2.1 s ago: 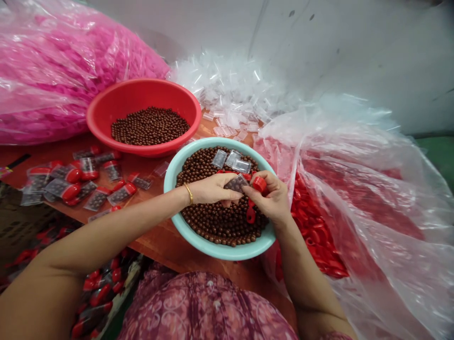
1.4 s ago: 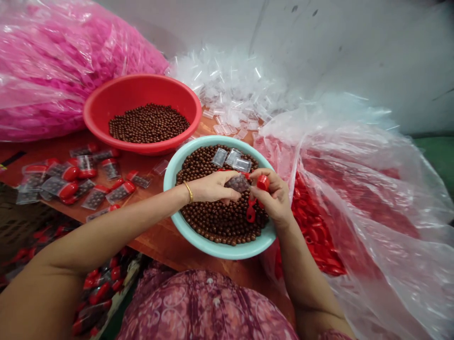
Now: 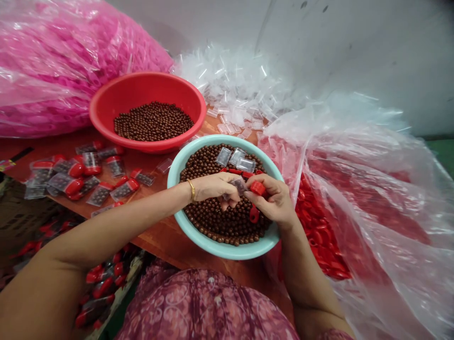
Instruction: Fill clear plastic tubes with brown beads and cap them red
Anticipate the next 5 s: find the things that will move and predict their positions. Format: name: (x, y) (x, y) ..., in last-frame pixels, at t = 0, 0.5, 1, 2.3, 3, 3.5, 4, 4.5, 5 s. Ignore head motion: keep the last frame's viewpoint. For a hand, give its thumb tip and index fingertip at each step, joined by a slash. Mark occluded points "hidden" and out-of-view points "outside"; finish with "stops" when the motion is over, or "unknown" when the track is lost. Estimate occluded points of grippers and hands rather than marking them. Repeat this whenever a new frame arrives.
clear plastic tube: (238, 186) (238, 183) (237, 186) (243, 202) (144, 190) stops
red plastic cap: (258, 189) (248, 178) (244, 184) (252, 202) (157, 202) stops
left hand: (240, 200)/(242, 194) (243, 197)/(244, 190) (238, 199)/(236, 195) (243, 211)/(238, 207) (202, 323)/(221, 296) unknown
right hand: (244, 192)/(245, 189) (254, 180)/(243, 174) (242, 195)/(234, 170) (292, 158)/(247, 151) (291, 157)/(243, 164) (305, 158)/(251, 162) (301, 159)/(256, 159) (267, 188)/(258, 181) (239, 194)/(230, 188)

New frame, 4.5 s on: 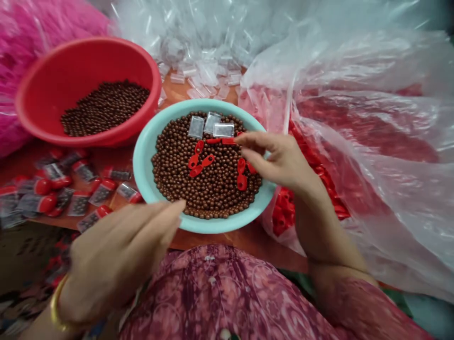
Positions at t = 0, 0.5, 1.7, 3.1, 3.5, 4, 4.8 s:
clear plastic tube: (196, 127) (197, 127) (192, 180) (219, 152) (220, 139) (215, 143) (222, 156)
red plastic cap: (202, 165) (202, 165) (214, 140) (231, 124) (242, 125) (229, 155) (245, 138)
left hand: (157, 237)/(175, 218) (182, 129)/(184, 133) (187, 189)/(189, 178) (225, 165)/(224, 152) (228, 151)/(227, 142) (229, 149)/(226, 145) (222, 170)/(225, 167)
right hand: (241, 151)/(231, 146) (219, 167)/(210, 162) (222, 147)/(221, 150) (229, 128)/(227, 130) (238, 129)/(235, 126) (234, 156)/(224, 153) (229, 147)/(228, 133)

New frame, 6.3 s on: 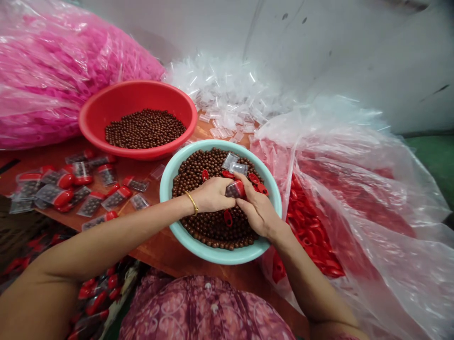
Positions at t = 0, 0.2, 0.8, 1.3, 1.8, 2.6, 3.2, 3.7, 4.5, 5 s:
clear plastic tube: (232, 190) (232, 194) (235, 191) (215, 193) (190, 195) hidden hidden hidden hidden hidden
red plastic cap: (240, 189) (239, 193) (243, 191) (239, 206) (203, 192) hidden hidden hidden hidden hidden
clear plastic tube: (231, 161) (231, 161) (231, 161) (231, 161) (231, 161) (231, 161) (228, 170) (225, 178) (235, 194) (235, 196)
red plastic cap: (205, 175) (205, 175) (205, 175) (205, 175) (205, 175) (242, 190) (249, 184) (250, 182) (249, 189) (257, 193)
left hand: (235, 201)/(231, 199) (231, 204)/(229, 202) (236, 202)/(235, 199) (233, 213)/(231, 206) (200, 199)/(193, 199) (220, 156)/(218, 156) (197, 174)/(195, 177) (224, 188)/(227, 181) (242, 205)/(238, 197) (242, 205)/(241, 199)
right hand: (237, 197)/(232, 172) (237, 202)/(232, 176) (262, 178)/(245, 173) (251, 164)/(230, 154) (229, 176)/(220, 172) (240, 197)/(237, 193) (244, 191)/(240, 186) (247, 189)/(243, 184) (243, 201)/(238, 187) (244, 204)/(248, 200)

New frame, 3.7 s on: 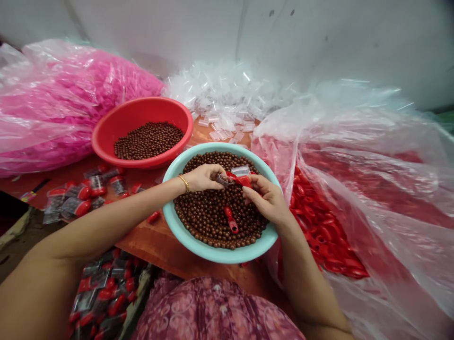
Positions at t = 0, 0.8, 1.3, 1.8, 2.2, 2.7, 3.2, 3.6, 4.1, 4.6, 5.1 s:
clear plastic tube: (223, 179) (228, 194) (227, 196) (224, 189) (223, 189) (231, 203) (230, 202) (195, 191) (218, 215) (209, 210) (199, 205)
red plastic cap: (244, 181) (239, 188) (246, 191) (235, 188) (227, 186) (234, 201) (237, 202) (205, 188) (222, 213) (219, 215) (207, 201)
left hand: (223, 189)/(225, 182) (235, 204)/(234, 197) (234, 204)/(237, 198) (232, 199)/(234, 194) (227, 199)/(226, 194) (235, 213)/(230, 207) (234, 211)/(231, 206) (210, 198)/(201, 195) (225, 221)/(219, 215) (221, 220)/(220, 213) (215, 208)/(210, 204)
right hand: (242, 188)/(239, 183) (238, 200)/(233, 187) (239, 203)/(244, 199) unknown

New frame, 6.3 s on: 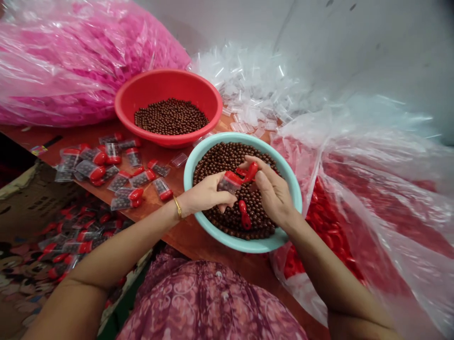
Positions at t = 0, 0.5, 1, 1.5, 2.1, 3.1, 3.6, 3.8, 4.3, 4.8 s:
clear plastic tube: (227, 186) (228, 187) (218, 180) hidden hidden hidden hidden hidden hidden hidden
red plastic cap: (236, 178) (233, 185) (223, 173) hidden hidden hidden hidden hidden hidden hidden
clear plastic tube: (262, 169) (262, 169) (262, 169) (262, 169) (264, 161) (260, 178) (260, 191) (262, 193) (256, 181) (250, 177)
red plastic cap: (245, 214) (245, 214) (245, 214) (249, 212) (280, 199) (294, 184) (282, 182) (279, 172) (271, 169) (261, 172)
left hand: (235, 200)/(234, 191) (226, 199)/(229, 197) (226, 187)/(224, 178) unknown
right hand: (251, 177)/(239, 159) (228, 196)/(227, 186) (249, 190)/(235, 179) (252, 210)/(242, 208) (271, 202)/(270, 206) (287, 189)/(277, 184) (266, 187)/(263, 184) (264, 178)/(263, 173) (269, 176)/(261, 172) (263, 187)/(262, 159)

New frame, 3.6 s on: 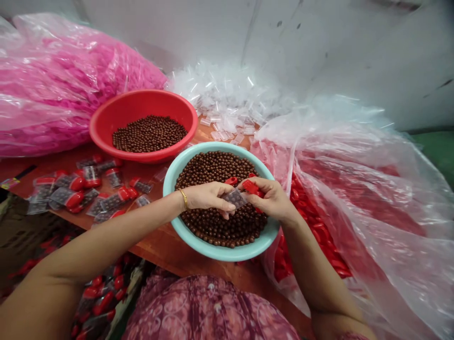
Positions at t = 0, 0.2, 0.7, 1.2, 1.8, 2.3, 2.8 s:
clear plastic tube: (235, 198) (237, 200) (231, 188) (227, 185) (228, 194) (175, 193) (122, 191)
red plastic cap: (250, 188) (248, 178) (238, 176) (229, 179) (233, 191) (174, 186) (132, 183)
left hand: (240, 214)/(237, 204) (240, 216)/(239, 206) (237, 197)/(237, 194) (234, 195)/(231, 190) (242, 210)/(228, 205) (225, 212)/(223, 207) (140, 189)/(129, 188)
right hand: (241, 194)/(239, 191) (239, 185)/(238, 180) (243, 183)/(237, 179) (240, 193)/(233, 167) (255, 172)/(235, 173) (221, 176)/(208, 159) (255, 131)/(236, 140)

